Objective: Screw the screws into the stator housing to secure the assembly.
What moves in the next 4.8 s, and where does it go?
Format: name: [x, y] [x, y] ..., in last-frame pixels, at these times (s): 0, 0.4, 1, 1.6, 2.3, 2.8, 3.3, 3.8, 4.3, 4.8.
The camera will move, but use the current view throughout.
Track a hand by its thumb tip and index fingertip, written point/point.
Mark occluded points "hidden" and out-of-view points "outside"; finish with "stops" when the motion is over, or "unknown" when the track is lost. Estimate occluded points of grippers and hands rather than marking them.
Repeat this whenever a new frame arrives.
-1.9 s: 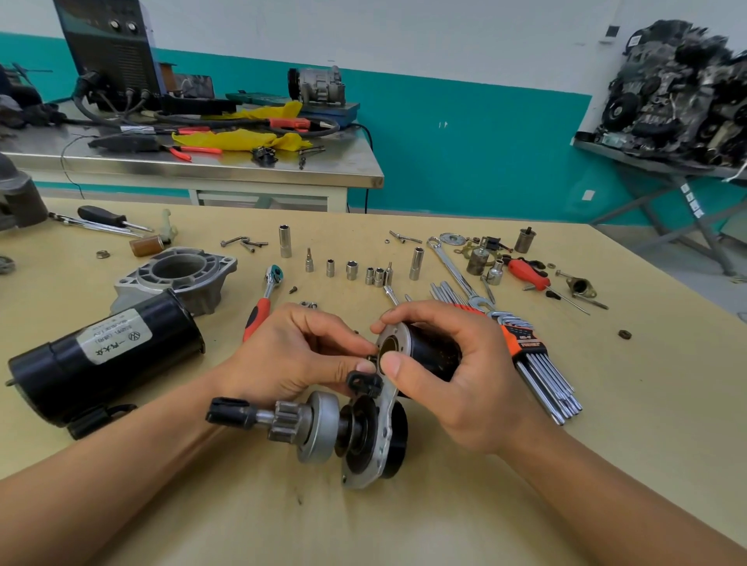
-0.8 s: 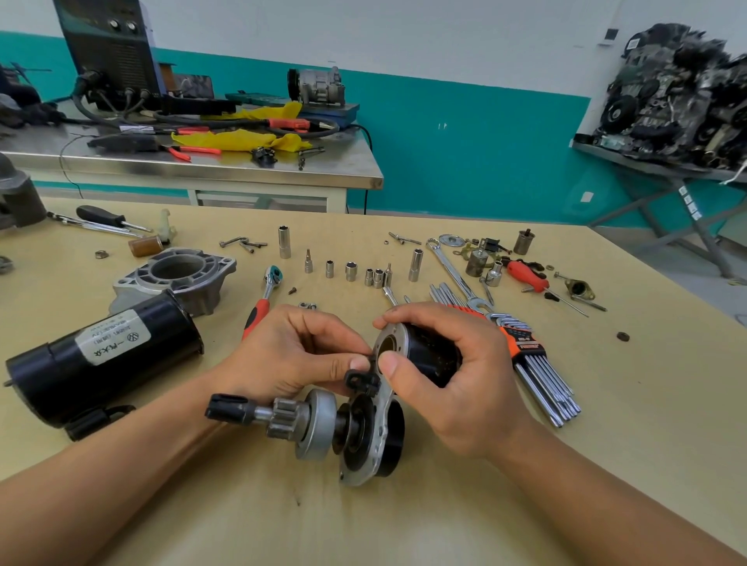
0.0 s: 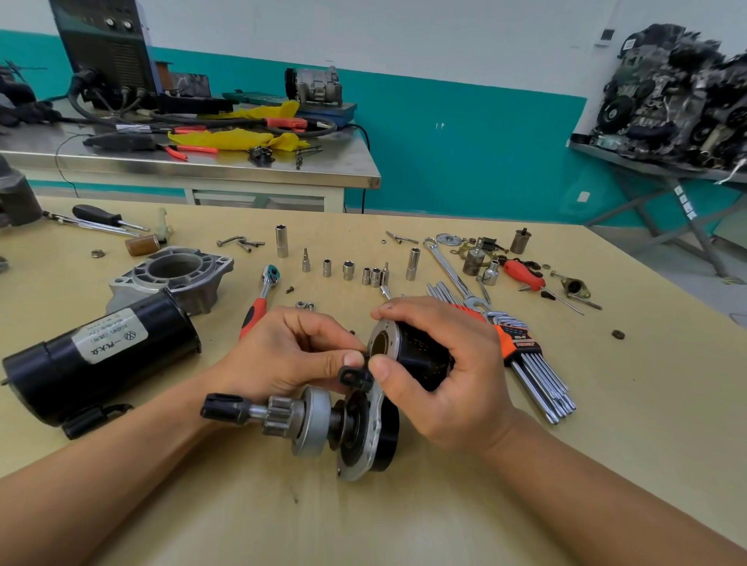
starter drive assembly with pinion, plate and black solenoid: [361, 411] [359, 412] [369, 406] [370, 401] [368, 397] [374, 394] [376, 387] [378, 394] [376, 396] [376, 400]
left hand: [362, 358]/[371, 350] [361, 359]/[370, 351] [367, 357]/[372, 352] [359, 354]/[372, 348] [371, 358]/[379, 347] [377, 355]/[382, 344] [374, 347]/[378, 338] [378, 353]/[384, 343] stops
right hand: [380, 346]/[383, 308] [383, 343]/[386, 298] [388, 326]/[385, 330] [394, 319]/[386, 306] [359, 358]/[384, 334] [413, 297]/[386, 329] [411, 300]/[376, 314] [409, 305]/[377, 325] [400, 304]/[383, 341] [396, 308]/[399, 351]

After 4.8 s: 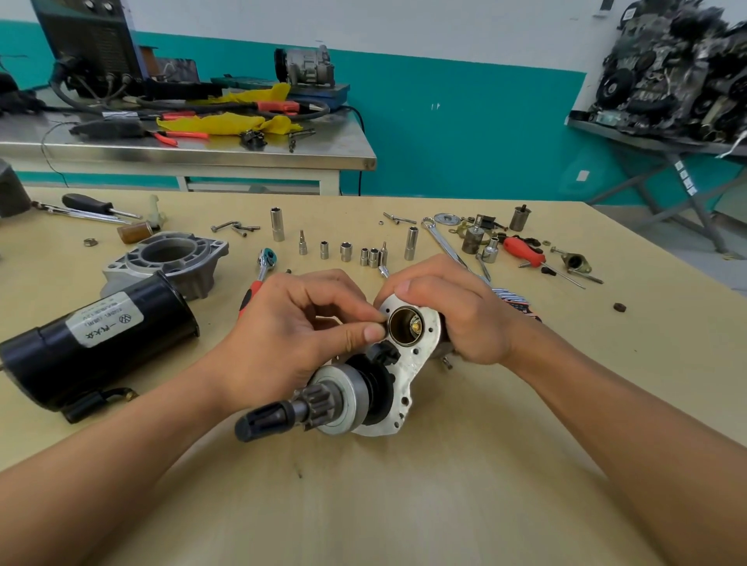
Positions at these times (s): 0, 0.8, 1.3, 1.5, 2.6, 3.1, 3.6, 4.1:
starter drive assembly with pinion, plate and black solenoid: [377, 376] [376, 381] [380, 384] [381, 386] [376, 387] [374, 391] [367, 388] [364, 389]
left hand: [377, 334]/[382, 321] [376, 338]/[381, 326] [380, 344]/[388, 327] [384, 347]/[391, 330] [379, 350]/[388, 335] [382, 350]/[389, 337] [382, 342]/[396, 328] [384, 352]/[382, 338]
right hand: [395, 283]/[399, 327] [373, 307]/[386, 314] [377, 297]/[408, 320] [372, 303]/[406, 325] [385, 306]/[395, 325] [385, 309]/[398, 332] [379, 306]/[392, 326] [378, 308]/[391, 329]

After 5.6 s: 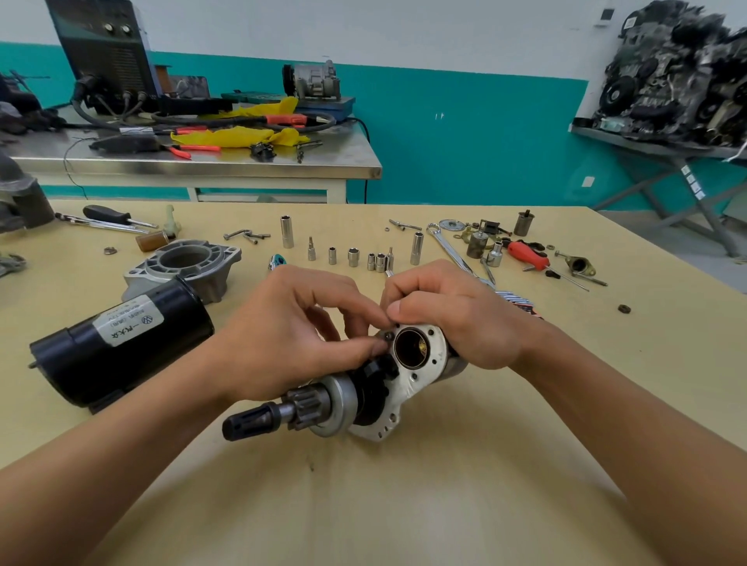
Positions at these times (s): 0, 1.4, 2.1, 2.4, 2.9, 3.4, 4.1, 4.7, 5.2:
starter drive assembly with pinion, plate and black solenoid: [373, 384] [371, 384] [368, 385] [367, 384] [370, 375] [377, 372] [370, 366] [382, 324] [379, 327]
left hand: [385, 345]/[391, 323] [385, 340]/[395, 330] [381, 340]/[391, 327] [379, 344]/[388, 334] [293, 258]/[309, 255] [345, 280]/[349, 273] [339, 217]/[346, 221] [377, 302]/[391, 300] [375, 317]/[393, 315]
right hand: [384, 304]/[397, 327] [383, 305]/[399, 329] [384, 308]/[402, 331] [382, 306]/[395, 333] [390, 306]/[388, 336] [402, 311]/[385, 329] [400, 308]/[375, 313] [408, 292]/[399, 300] [400, 295]/[391, 301]

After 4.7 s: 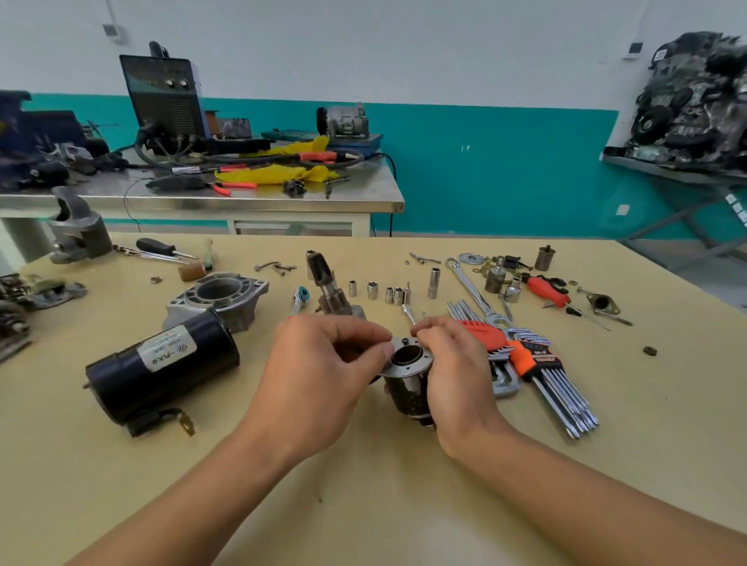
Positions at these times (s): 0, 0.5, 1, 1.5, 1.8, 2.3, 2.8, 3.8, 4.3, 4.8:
left hand: [387, 341]/[399, 340] [384, 355]/[401, 354] [371, 359]/[387, 360] [371, 365]/[389, 365] [368, 367]/[392, 356] [371, 363]/[380, 342] [374, 364]/[378, 345] [385, 359]/[375, 354] [378, 361]/[370, 356] [378, 361]/[377, 350]
right hand: [418, 331]/[408, 339] [411, 333]/[401, 340] [400, 336]/[391, 338] [401, 331]/[394, 342] stops

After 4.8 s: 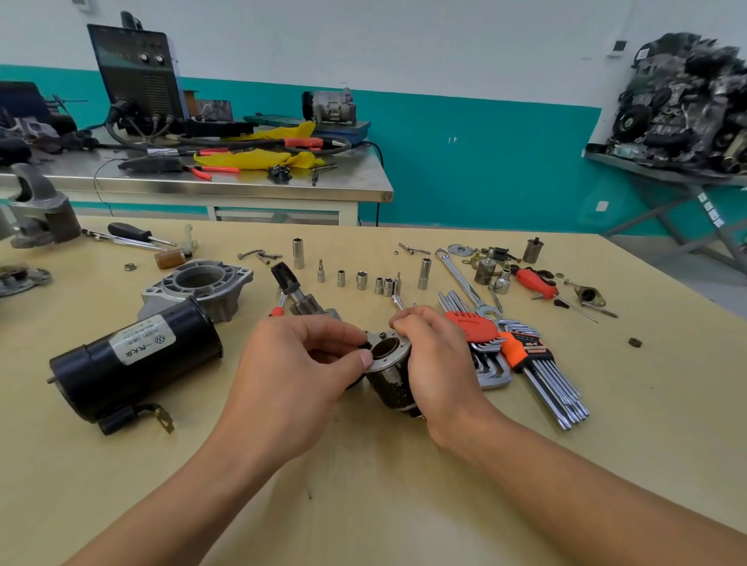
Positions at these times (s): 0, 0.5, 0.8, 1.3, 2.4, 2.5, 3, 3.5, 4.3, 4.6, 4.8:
starter drive assembly with pinion, plate and black solenoid: [375, 358] [377, 360] [370, 359] [370, 360] [335, 383] [333, 380] [308, 421] stops
chrome socket extension bar: [398, 303] [398, 303] [398, 303] [398, 303] [398, 303] [398, 303] [398, 303] [413, 344] [467, 267] [537, 258] [600, 246]
chrome bit socket: [397, 285] [397, 285] [397, 285] [397, 285] hidden hidden hidden [374, 264] hidden hidden hidden
chrome bit socket: hidden hidden hidden hidden [468, 379] [468, 379] [468, 379] [453, 393] [408, 257] [463, 223] [395, 220]
left hand: [371, 352]/[370, 341] [374, 349]/[369, 342] [363, 345]/[362, 321] [361, 357]/[364, 335] [404, 276]/[413, 261] [405, 279]/[413, 269] [411, 250]/[418, 248] [372, 254]/[377, 272] [399, 253]/[380, 280] [435, 220]/[420, 240] [395, 224]/[376, 249]
right hand: [394, 319]/[385, 333] [395, 323]/[387, 334] [394, 320]/[386, 332] [394, 318]/[388, 331] [370, 359]/[352, 347] [367, 359]/[350, 346] [413, 285]/[419, 309] [413, 353]/[423, 355] [435, 256]/[424, 263] [528, 247]/[521, 249] [566, 242]/[557, 256]

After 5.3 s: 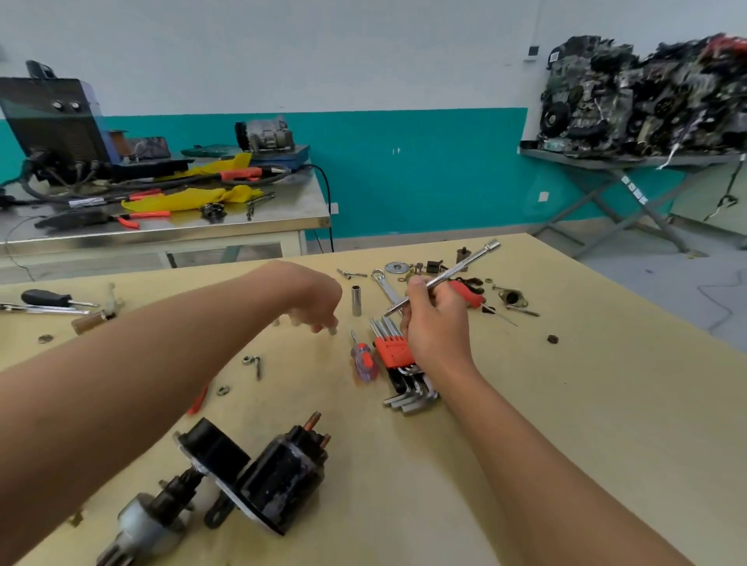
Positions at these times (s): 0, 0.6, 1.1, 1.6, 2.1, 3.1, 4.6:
starter drive assembly with pinion, plate and black solenoid: [222, 483] [222, 483] [222, 483] [222, 483] [222, 483] [219, 471] [223, 464]
red-handled ratchet wrench: [200, 399] [200, 399] [200, 399] [200, 399] [200, 399] [200, 399] [227, 282]
chrome socket extension bar: [444, 278] [415, 286] [404, 291] [399, 299] [403, 304] [309, 341] [88, 286]
chrome bit socket: hidden [334, 299] [337, 301] [339, 299] [352, 301] [267, 336] hidden
left hand: [336, 324]/[314, 327] [339, 277]/[335, 306] [338, 284]/[336, 306] [341, 271]/[344, 301] [238, 532]/[345, 401] [274, 405]/[228, 399] [181, 278]/[180, 328]
right hand: [415, 274]/[409, 303] [380, 279]/[367, 299] [377, 276]/[363, 300] [361, 287]/[349, 296] [378, 284]/[372, 290] [352, 309]/[344, 321] [256, 260]/[239, 228]

